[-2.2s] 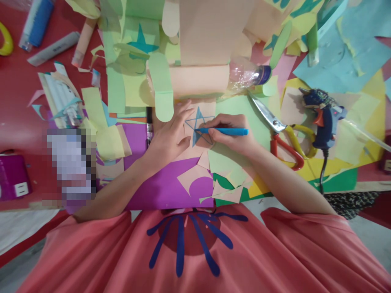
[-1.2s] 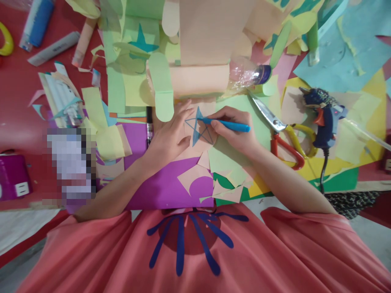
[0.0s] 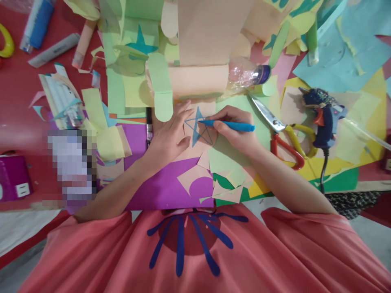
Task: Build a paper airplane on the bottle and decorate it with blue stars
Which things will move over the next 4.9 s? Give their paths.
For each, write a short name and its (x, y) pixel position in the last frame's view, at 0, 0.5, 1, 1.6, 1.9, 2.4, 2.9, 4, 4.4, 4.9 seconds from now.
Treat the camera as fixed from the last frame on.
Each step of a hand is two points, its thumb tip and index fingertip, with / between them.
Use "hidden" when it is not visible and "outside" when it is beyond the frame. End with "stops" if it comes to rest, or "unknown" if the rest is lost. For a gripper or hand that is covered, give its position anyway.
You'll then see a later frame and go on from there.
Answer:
right hand: (212, 124)/(211, 125) (210, 127)/(207, 127) (207, 132)/(207, 136) (210, 125)/(209, 125) (210, 123)/(210, 123) (211, 124)/(211, 127) (211, 127)/(208, 129) (214, 120)/(214, 123) (212, 127)/(211, 129) (208, 131)/(213, 137)

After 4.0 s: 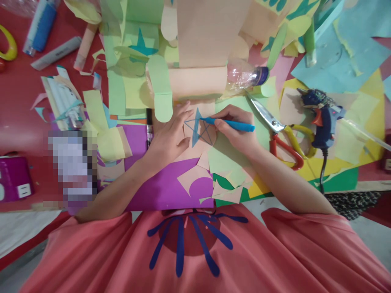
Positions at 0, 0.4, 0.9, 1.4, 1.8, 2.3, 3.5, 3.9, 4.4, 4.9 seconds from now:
blue marker pen: (228, 124) (226, 127) (225, 132) (225, 132) (226, 131) (226, 130) (228, 127) (227, 124) (227, 125) (227, 128)
right hand: (213, 121)/(213, 124) (212, 127)/(211, 129) (208, 131)/(212, 138) (209, 132)/(212, 138) (210, 131)/(214, 137) (212, 130)/(212, 133) (214, 127)/(214, 131) (213, 123)/(212, 127) (213, 123)/(214, 127) (212, 128)/(213, 132)

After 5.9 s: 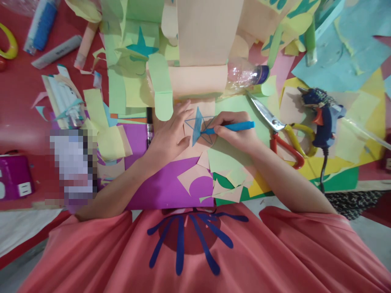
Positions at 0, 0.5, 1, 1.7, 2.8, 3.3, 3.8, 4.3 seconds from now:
blue marker pen: (228, 128) (228, 127) (229, 122) (232, 121) (232, 122) (228, 127) (232, 122) (230, 126)
right hand: (214, 129)/(216, 135) (215, 128)/(216, 133) (216, 119)/(215, 123) (221, 119)/(218, 124) (218, 119)/(217, 124) (211, 123)/(211, 129) (213, 120)/(212, 124) (212, 126)/(214, 133)

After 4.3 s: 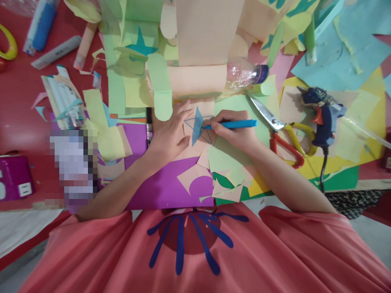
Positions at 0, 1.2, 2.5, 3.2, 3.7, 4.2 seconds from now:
blue marker pen: (230, 125) (229, 127) (231, 125) (240, 117) (234, 124) (233, 126)
right hand: (212, 126)/(214, 132) (211, 128)/(212, 135) (214, 126)/(216, 132) (219, 110)/(220, 122) (210, 122)/(216, 131) (207, 124)/(217, 131)

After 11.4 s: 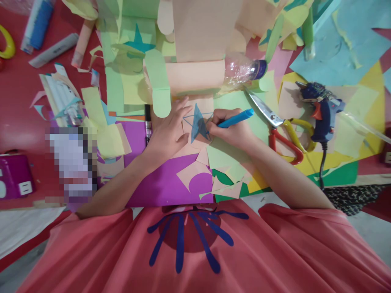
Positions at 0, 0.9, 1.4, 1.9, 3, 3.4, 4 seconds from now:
blue marker pen: (230, 122) (234, 121) (233, 115) (231, 118) (231, 122) (228, 126) (240, 117)
right hand: (209, 126)/(222, 129) (206, 119)/(215, 125) (208, 115)/(221, 123) (206, 119)/(220, 125) (211, 129)/(222, 132) (210, 134)/(222, 135) (210, 117)/(221, 127)

